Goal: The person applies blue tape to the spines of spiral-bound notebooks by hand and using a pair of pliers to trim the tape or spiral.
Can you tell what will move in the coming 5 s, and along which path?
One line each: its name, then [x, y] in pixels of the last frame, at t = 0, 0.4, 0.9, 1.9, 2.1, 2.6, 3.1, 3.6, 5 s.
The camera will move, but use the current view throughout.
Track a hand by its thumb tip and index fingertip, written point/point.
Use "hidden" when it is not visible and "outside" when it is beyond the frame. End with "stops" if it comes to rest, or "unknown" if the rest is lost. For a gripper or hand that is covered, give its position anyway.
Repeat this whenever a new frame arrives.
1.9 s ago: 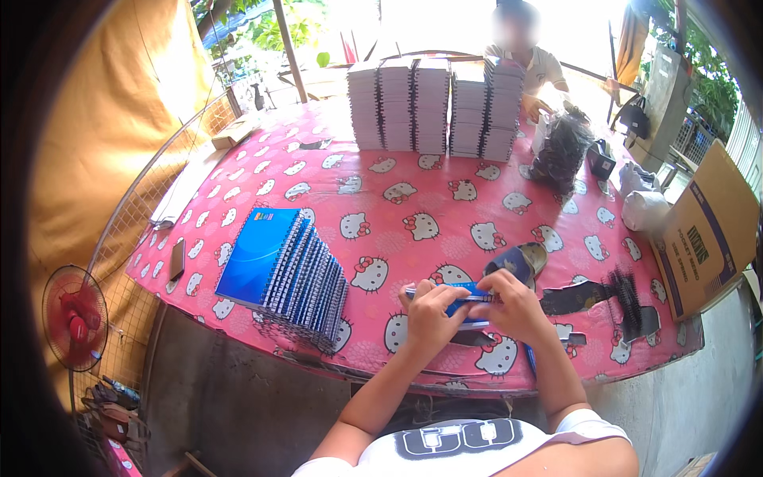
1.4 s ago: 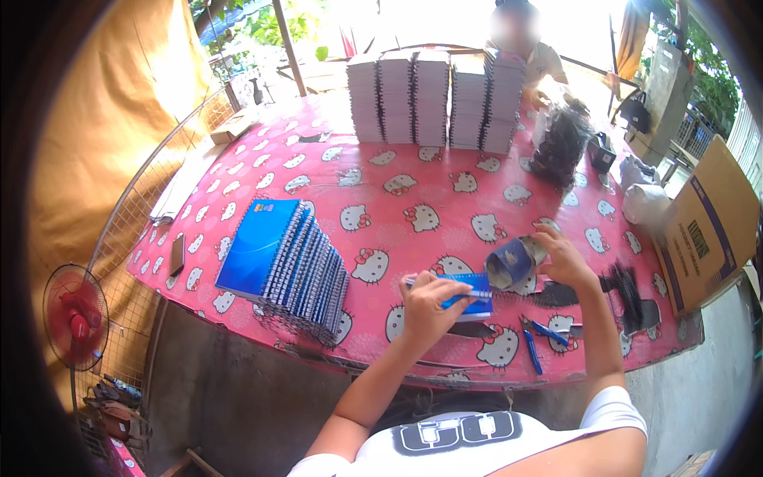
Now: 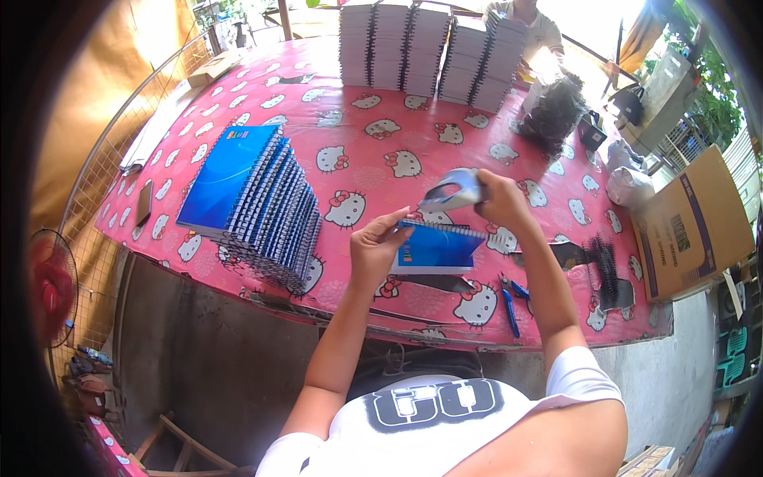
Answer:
blue slide sandal: [454, 190] [499, 217] stops
blue-handled pliers: [510, 297] [510, 297] [484, 286] [532, 285] stops
blue spiral notebook: [439, 241] [441, 239] [450, 235] [228, 173] stops
left hand: [411, 231]/[404, 205] [417, 232]/[414, 218] [447, 253]/[443, 247] [175, 193]/[169, 197] [158, 217]/[124, 216] [386, 266]/[380, 238] [378, 255]/[379, 241] [376, 260]/[380, 249] outside
right hand: [480, 202]/[478, 185] [529, 254]/[541, 235] [481, 306]/[496, 268] [450, 284]/[452, 257] [412, 275]/[398, 262] [413, 271]/[396, 259] [408, 273]/[396, 260] [410, 274]/[394, 259] [402, 276]/[393, 266]

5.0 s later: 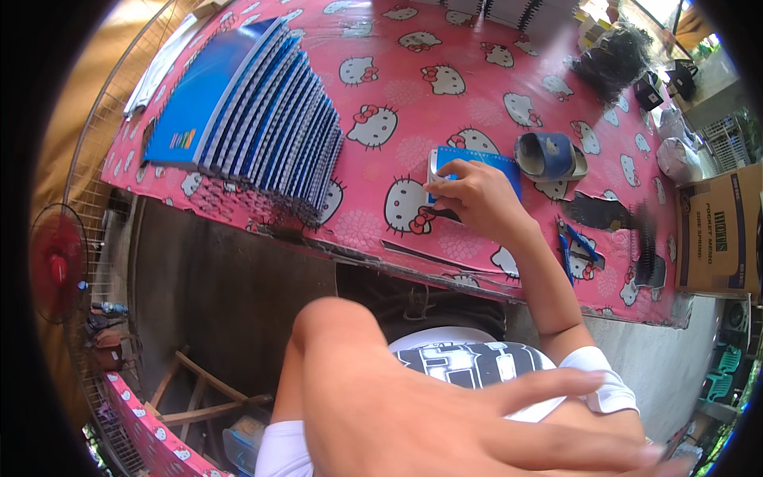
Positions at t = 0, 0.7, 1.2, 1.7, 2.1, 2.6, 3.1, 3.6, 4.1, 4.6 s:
black spiral coil: hidden hidden hidden hidden [637, 239] [555, 177] [547, 184] [541, 183] [534, 181] [525, 178]
left hand: outside [458, 173]/[465, 147] [458, 176]/[435, 127] [487, 174]/[484, 143] [503, 180]/[500, 164] [503, 180]/[495, 165] [502, 181]/[495, 165] [504, 180]/[496, 167] [504, 180]/[495, 167] [497, 180]/[496, 166]
right hand: [441, 205]/[431, 193] [519, 181]/[537, 151] [487, 187]/[507, 169] [483, 188]/[497, 175] [627, 241]/[635, 237] [548, 182]/[545, 159] [529, 181]/[533, 163] [526, 183]/[525, 161] [522, 189]/[525, 173] [516, 182]/[522, 168]

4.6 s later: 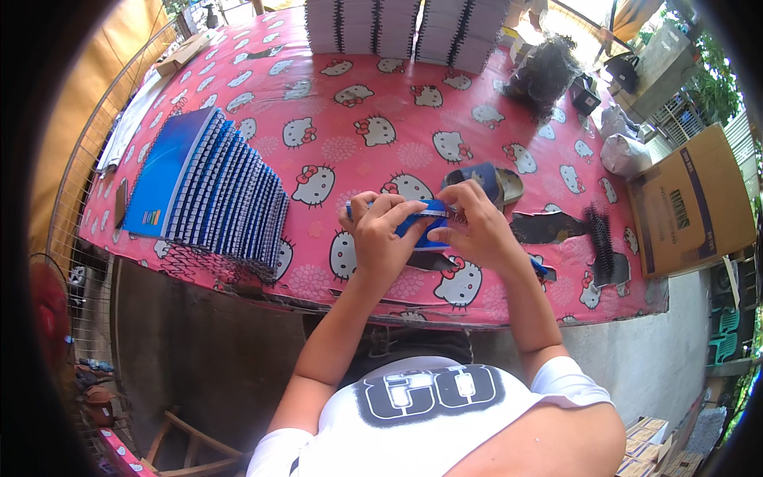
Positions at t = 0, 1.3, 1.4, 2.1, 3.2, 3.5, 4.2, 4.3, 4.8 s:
blue slide sandal: [484, 184] [465, 167] [465, 166] [495, 184] [481, 172] [477, 179] stops
blue-handled pliers: [538, 268] [538, 268] [538, 268] [538, 268] [538, 268] [501, 272] [430, 274] [428, 285] [490, 286]
blue spiral notebook: [408, 216] [414, 216] [412, 216] [409, 213] [410, 212] [405, 214] [413, 218] [415, 221] [423, 227]
black spiral coil: [449, 215] [445, 215] [445, 215] [447, 217] [408, 194] [423, 213] [420, 222] [425, 227] hidden
left hand: [425, 222]/[420, 209] [424, 223]/[410, 207] [424, 221]/[411, 205] [421, 218]/[403, 201] [383, 211]/[375, 200] [414, 246]/[408, 237] [408, 250]/[407, 237] [407, 253]/[406, 245] [410, 261]/[410, 250]
right hand: [441, 220]/[445, 206] [498, 194]/[499, 172] [497, 191]/[497, 169] [466, 196]/[467, 187] [498, 188]/[507, 161] [502, 281]/[521, 255] [440, 283]/[441, 255] [446, 272]/[432, 271] [427, 261]/[414, 232]

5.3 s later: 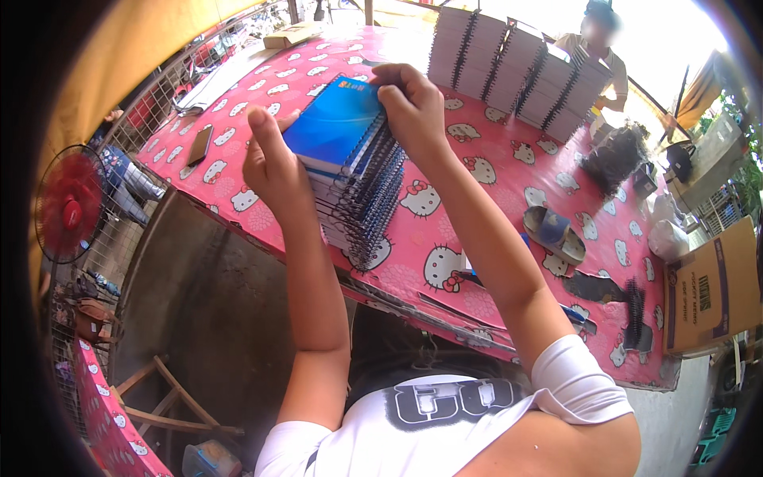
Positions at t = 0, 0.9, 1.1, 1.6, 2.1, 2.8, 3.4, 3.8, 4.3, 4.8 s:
blue spiral notebook: [525, 265] [525, 265] [525, 265] [501, 246] [501, 248] [510, 244] [512, 245] [513, 244] [508, 246] [506, 247]
black spiral coil: hidden hidden hidden hidden hidden [635, 298] [555, 262] [550, 262] [541, 261] [535, 262]
left hand: [243, 113]/[276, 114] [440, 226]/[442, 221] [440, 231]/[443, 228] [476, 227]/[465, 210] [473, 250]/[485, 215] [510, 254]/[511, 244] [517, 257]/[509, 245] [518, 257]/[508, 247] [510, 261]/[507, 246] [507, 262]/[508, 249]
right hand: [377, 84]/[381, 72] [473, 272]/[462, 264] [472, 272]/[460, 263] [489, 276]/[482, 249] [499, 259]/[511, 247] [636, 300]/[640, 302] [538, 262]/[539, 248] [533, 263]/[540, 254] [525, 260]/[531, 246] [523, 259]/[528, 253]

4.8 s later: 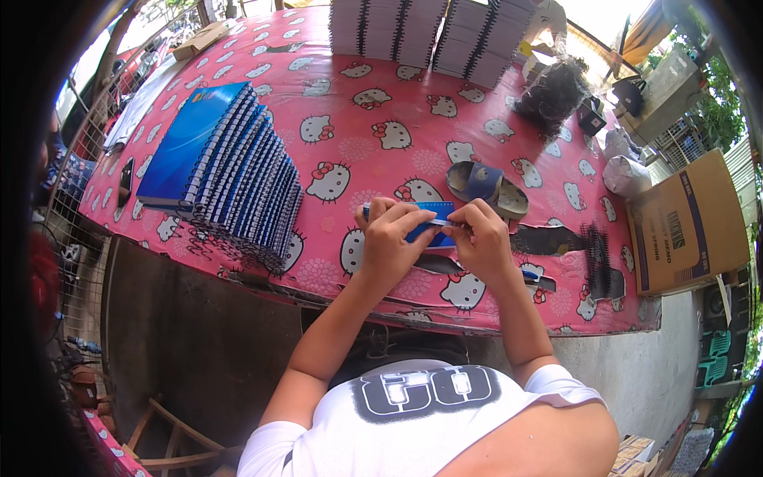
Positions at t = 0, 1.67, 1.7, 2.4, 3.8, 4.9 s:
blue slide sandal: [488, 188] [454, 180] [460, 173] [488, 195] hidden [486, 186]
blue spiral notebook: [415, 222] [421, 218] [420, 218] [413, 200] [369, 195] [187, 139]
black spiral coil: [465, 227] [449, 217] [448, 216] [415, 195] [343, 185] hidden
left hand: [433, 233]/[430, 218] [417, 210]/[405, 189] [414, 210]/[403, 189] [400, 207]/[392, 197] [288, 279]/[244, 232] [279, 303]/[262, 265]
right hand: [450, 226]/[454, 218] [473, 197]/[475, 173] [471, 197]/[472, 172] [506, 248]/[524, 218] [421, 150]/[442, 85] [482, 204]/[486, 203]

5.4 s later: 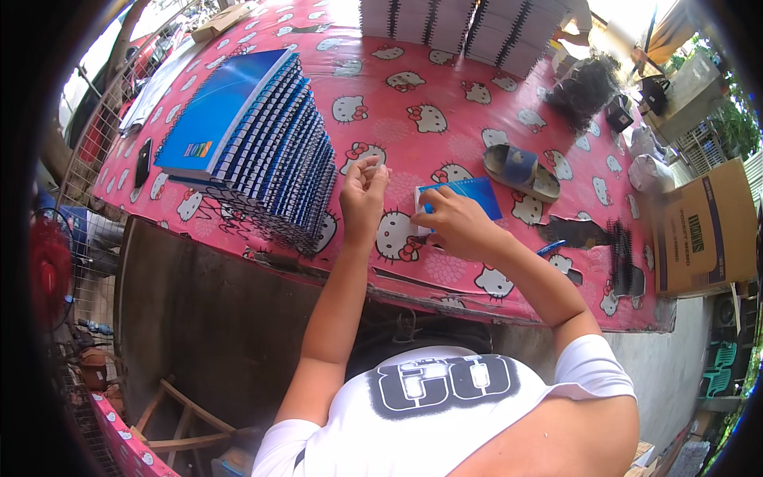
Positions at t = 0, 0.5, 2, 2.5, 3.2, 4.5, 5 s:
black spiral coil: hidden hidden hidden hidden [621, 238] [508, 206] [502, 210]
left hand: [382, 166]/[378, 158] [390, 171]/[390, 163] [430, 203]/[428, 163] [468, 201]/[463, 189] [461, 196]/[459, 188] [475, 205]/[464, 196] [476, 205]/[466, 194]
right hand: [432, 240]/[412, 222] [433, 236]/[415, 222] [461, 208]/[476, 190] [472, 209]/[484, 197] [624, 243]/[628, 232] [488, 198]/[490, 197] [488, 211]/[490, 199]

